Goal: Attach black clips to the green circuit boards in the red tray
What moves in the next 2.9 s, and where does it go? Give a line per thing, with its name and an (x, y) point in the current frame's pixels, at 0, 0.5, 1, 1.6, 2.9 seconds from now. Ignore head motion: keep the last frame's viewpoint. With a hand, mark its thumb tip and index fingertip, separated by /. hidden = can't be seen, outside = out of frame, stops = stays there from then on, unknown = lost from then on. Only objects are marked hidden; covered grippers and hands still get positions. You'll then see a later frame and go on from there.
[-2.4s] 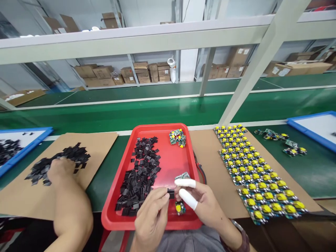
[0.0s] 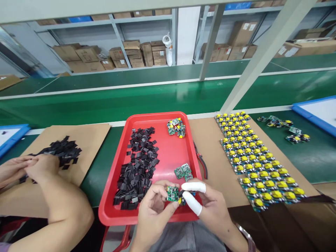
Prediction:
small black clip: (181, 193) hidden hidden hidden (174, 187)
left hand: (177, 202)/(169, 196) (169, 195)/(172, 183) (174, 196)/(177, 184) (180, 199)/(177, 180) (171, 197)/(171, 184)
right hand: (186, 194)/(183, 189) (186, 193)/(181, 190) (186, 199)/(178, 196) (182, 190)/(181, 186) (178, 196)/(172, 187)

